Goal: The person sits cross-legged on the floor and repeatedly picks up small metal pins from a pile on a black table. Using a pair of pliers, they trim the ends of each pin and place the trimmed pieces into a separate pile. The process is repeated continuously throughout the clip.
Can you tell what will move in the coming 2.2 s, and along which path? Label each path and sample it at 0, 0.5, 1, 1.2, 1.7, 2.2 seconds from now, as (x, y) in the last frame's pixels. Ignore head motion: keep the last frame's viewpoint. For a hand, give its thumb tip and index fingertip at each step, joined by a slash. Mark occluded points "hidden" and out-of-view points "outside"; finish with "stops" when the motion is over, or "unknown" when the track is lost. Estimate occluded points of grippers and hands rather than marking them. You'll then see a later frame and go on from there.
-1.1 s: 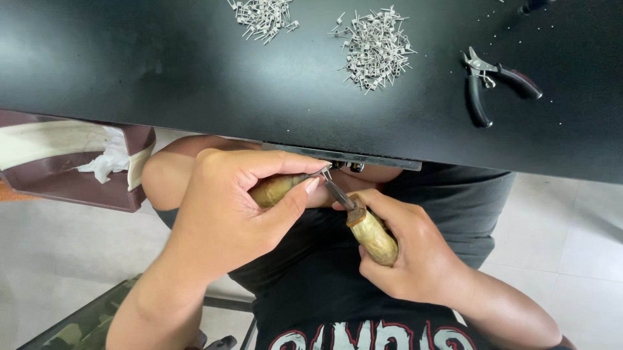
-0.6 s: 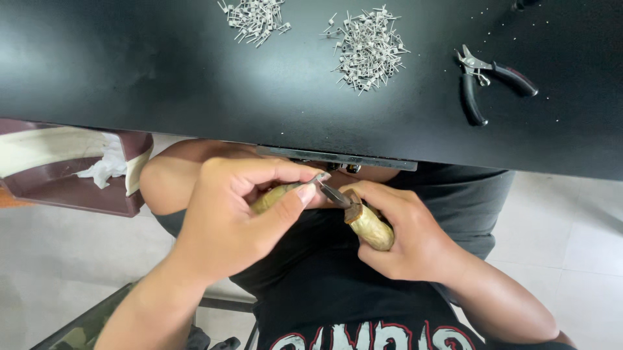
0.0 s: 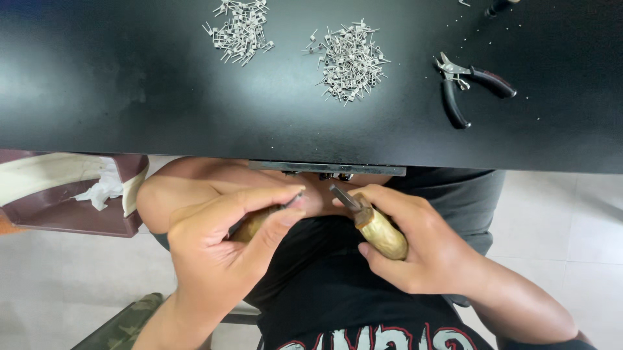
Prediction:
wooden-handled flat blade tool: (371, 223) (392, 264) (387, 272) (391, 281) (399, 292) (406, 302)
wooden-handled narrow-tip tool: (261, 220) hidden hidden hidden (304, 301) (293, 306)
small metal pin: (299, 195) (296, 287) (317, 311) (319, 320) hidden hidden
left hand: (296, 209)/(292, 192) (284, 275)/(295, 274) (318, 310)/(310, 290) (322, 320)/(317, 298) (330, 340)/(334, 315) (326, 338)/(326, 340)
right hand: (364, 245)/(343, 204) (383, 268)/(369, 216) (390, 267)/(363, 229) (391, 263)/(363, 235) (394, 273)/(362, 251) (385, 304)/(358, 281)

